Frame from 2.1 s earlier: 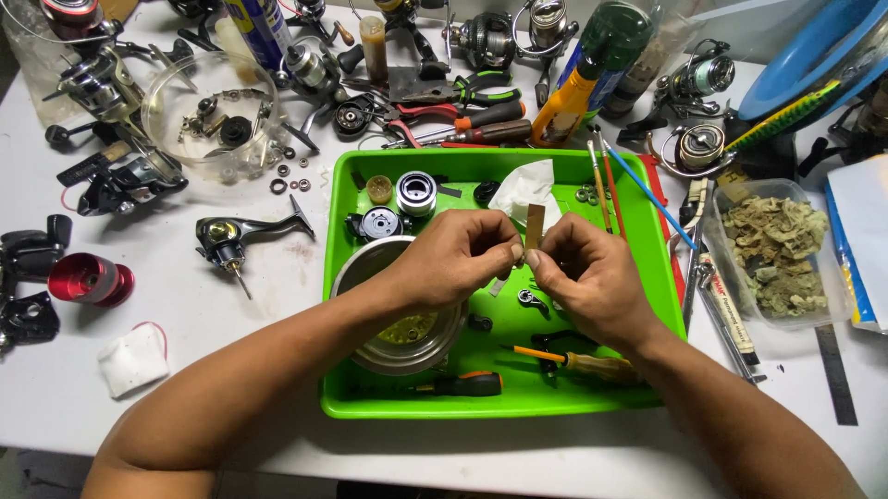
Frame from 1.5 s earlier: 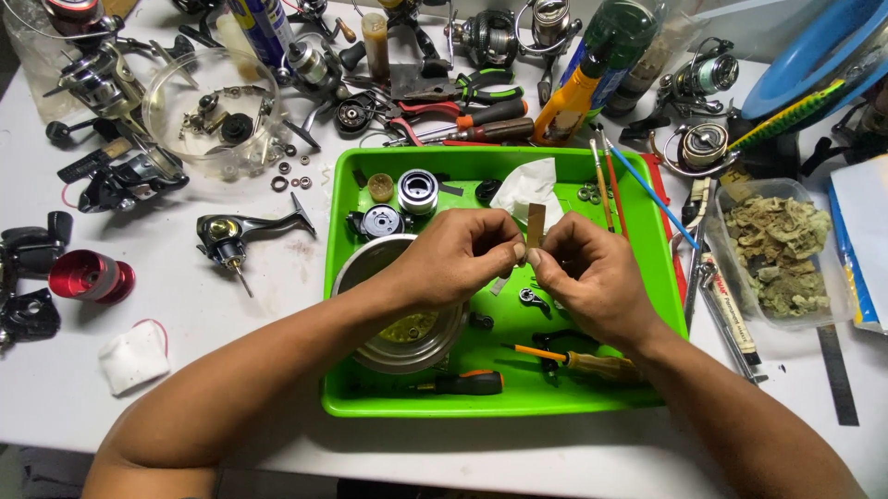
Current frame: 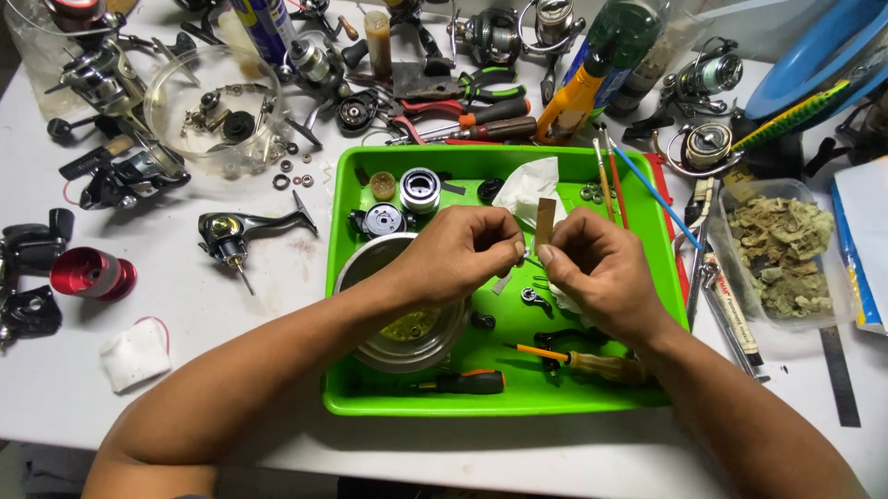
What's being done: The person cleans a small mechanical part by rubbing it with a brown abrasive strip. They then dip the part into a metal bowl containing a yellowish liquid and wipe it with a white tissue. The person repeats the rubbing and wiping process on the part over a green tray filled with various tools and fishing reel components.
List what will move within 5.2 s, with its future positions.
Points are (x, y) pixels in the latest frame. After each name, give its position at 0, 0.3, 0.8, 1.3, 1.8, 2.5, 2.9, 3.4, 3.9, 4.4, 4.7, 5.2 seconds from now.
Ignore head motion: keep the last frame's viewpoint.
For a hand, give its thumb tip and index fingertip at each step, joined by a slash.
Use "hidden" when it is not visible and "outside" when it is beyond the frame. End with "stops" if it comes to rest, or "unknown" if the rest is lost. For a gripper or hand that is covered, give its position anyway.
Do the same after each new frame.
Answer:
brown abrasive strip: (544, 223) (536, 227) (536, 228) (540, 229) (536, 229) (537, 229) (538, 229) (546, 215) (528, 248) (527, 298) stops
small silver metal part: (527, 254) (528, 259) (528, 260) (530, 258) (528, 259) (527, 256) (528, 255) (528, 254) (525, 249) (543, 285) (513, 354) (498, 370)
left hand: (522, 246)/(518, 261) (524, 253)/(519, 267) (520, 253)/(519, 268) (519, 254)/(521, 268) (522, 252)/(518, 268) (520, 248)/(519, 264) (521, 247)/(519, 263) (521, 249)/(520, 264) (520, 246)/(515, 257) (538, 286)/(532, 285) (497, 389)/(498, 352) (477, 377)/(479, 378)
right hand: (542, 253)/(552, 260) (534, 254)/(544, 262) (534, 256)/(543, 263) (536, 257)/(545, 264) (534, 259)/(544, 265) (533, 260)/(544, 267) (533, 259)/(544, 267) (540, 241)/(547, 250) (537, 273)/(545, 283) (549, 296)/(546, 283) (519, 367)/(526, 349) (513, 375)/(516, 366)

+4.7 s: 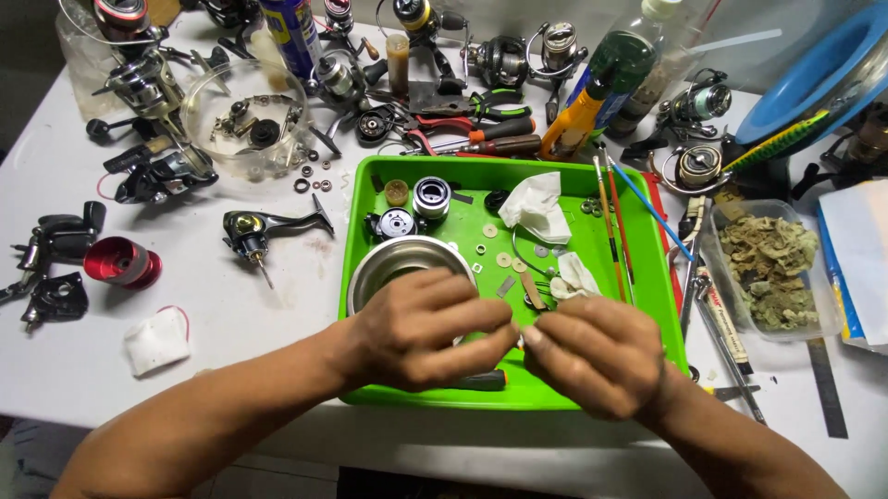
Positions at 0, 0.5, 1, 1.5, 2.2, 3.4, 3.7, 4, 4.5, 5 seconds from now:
small silver metal part: (520, 338) (506, 353) (470, 272) hidden hidden hidden hidden (433, 279) stops
left hand: (507, 365)/(508, 334) (488, 356)/(490, 358) (456, 286)/(446, 273) (401, 273)/(394, 279) (404, 265)/(393, 272) (386, 286)/(396, 265) (401, 286)/(386, 266) (432, 300)/(428, 286) (422, 277)/(424, 285) (427, 284)/(421, 301)
right hand: (525, 354)/(532, 336) (519, 361)/(521, 353) (473, 284)/(474, 273) (430, 299)/(440, 298) (434, 288)/(433, 273) (432, 295)/(426, 286) (426, 292)/(434, 273) (440, 278)/(443, 275) (437, 283)/(441, 276) (434, 275)/(435, 290)

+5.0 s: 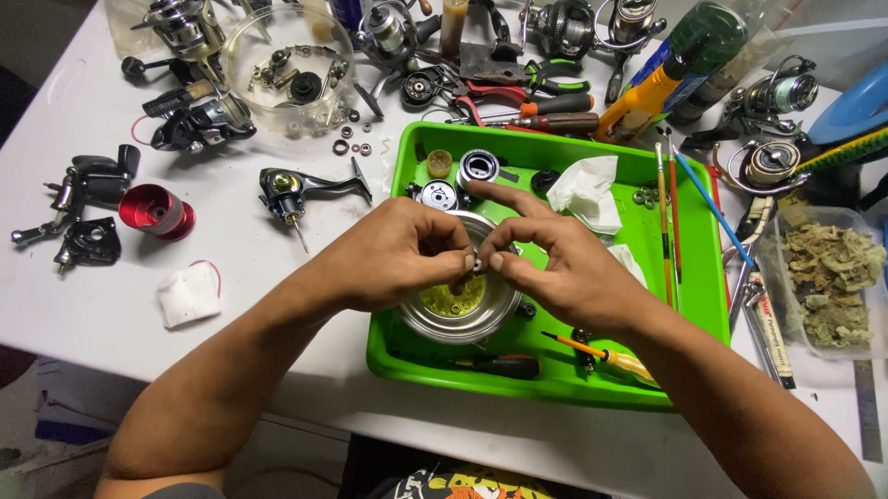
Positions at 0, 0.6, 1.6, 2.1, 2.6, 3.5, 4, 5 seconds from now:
small silver metal part: (477, 263) (476, 269) (559, 266) (606, 264) hidden hidden hidden hidden
crumpled stained white tissue: (626, 262) (626, 262) (624, 288) (642, 304) (599, 282) (597, 290) (602, 296) (618, 292)
left hand: (474, 265)/(466, 283) (470, 271)/(461, 290) (507, 254)/(505, 254) (598, 261)/(602, 267) (581, 260)/(581, 266) (566, 275)/(590, 278) (579, 281)/(587, 283) (603, 290)/(605, 247)
right hand: (485, 257)/(483, 272) (483, 275)/(486, 277) (620, 290)/(645, 265) (615, 264)/(604, 253) (588, 278)/(582, 245) (592, 276)/(585, 276) (601, 282)/(582, 271) (619, 280)/(632, 265)

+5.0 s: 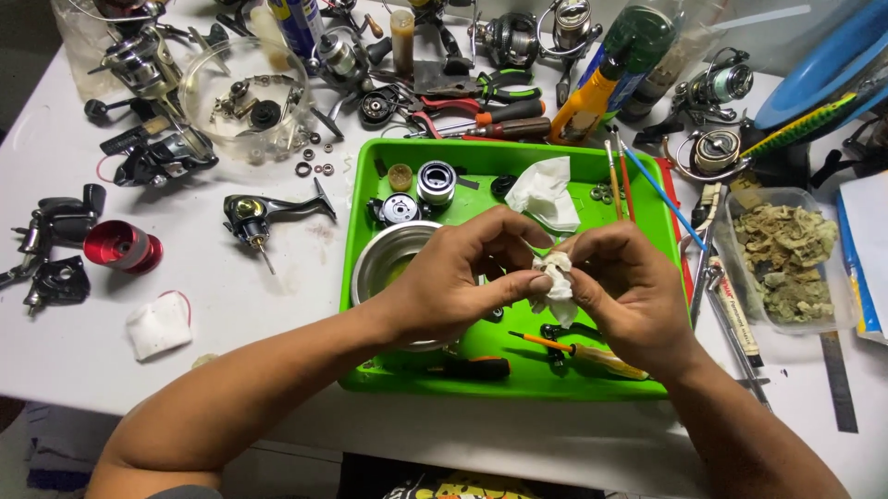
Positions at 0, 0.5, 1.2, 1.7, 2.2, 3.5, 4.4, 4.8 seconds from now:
small silver metal part: hidden (545, 267) (544, 280) (541, 278) (541, 284) (551, 289) (542, 281) (538, 282)
crumpled stained white tissue: (558, 284) (556, 281) (557, 295) (556, 300) (553, 308) (526, 349) stops
left hand: (546, 284)/(547, 243) (539, 273)/(546, 243) (541, 280)/(533, 271) (541, 285)/(539, 258) (540, 288)/(538, 242) (544, 290)/(546, 288) (538, 275)/(536, 285) (533, 279)/(529, 283)
right hand: (569, 274)/(580, 258) (574, 277)/(569, 253) (567, 284)/(547, 275) (560, 304)/(539, 299) (576, 282)/(560, 266) (556, 282)/(562, 289) (564, 284)/(551, 290) (572, 269)/(570, 251)

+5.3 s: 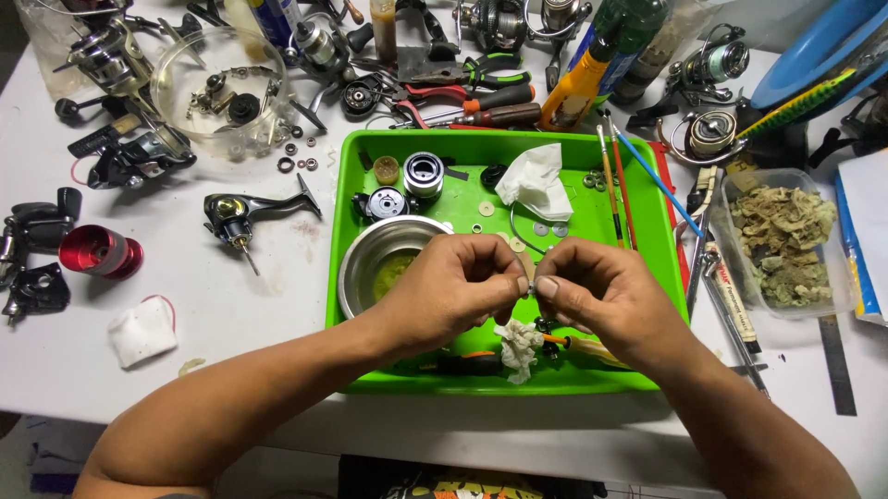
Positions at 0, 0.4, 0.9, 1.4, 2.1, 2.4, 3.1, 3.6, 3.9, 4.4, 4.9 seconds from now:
small silver metal part: (531, 287) (537, 278) (481, 188) (493, 226) (524, 274) (521, 279) (513, 291) (511, 290) (510, 289) (515, 289) (517, 278)
small grey sandpaper strip: hidden hidden (505, 266) (517, 270) (540, 277) (535, 237) (547, 264) (544, 277) (558, 265) (548, 270) (555, 279)
left hand: (527, 286)/(525, 288) (529, 284)/(528, 279) (478, 196)/(474, 191) (483, 227)/(484, 224) (518, 277)/(518, 272) (510, 281)/(516, 286) (510, 295)/(514, 289) (523, 308)/(524, 310) (507, 290)/(511, 292) (513, 291)/(515, 290) (515, 282)/(515, 278)
right hand: (539, 282)/(534, 290) (544, 273)/(545, 282) (557, 243)/(556, 238) (510, 273)/(507, 263) (558, 297)/(543, 294) (572, 248)/(591, 210) (564, 281)/(573, 185) (544, 284)/(539, 286) (576, 260)/(569, 264) (569, 262)/(558, 266) (558, 282)/(554, 265)

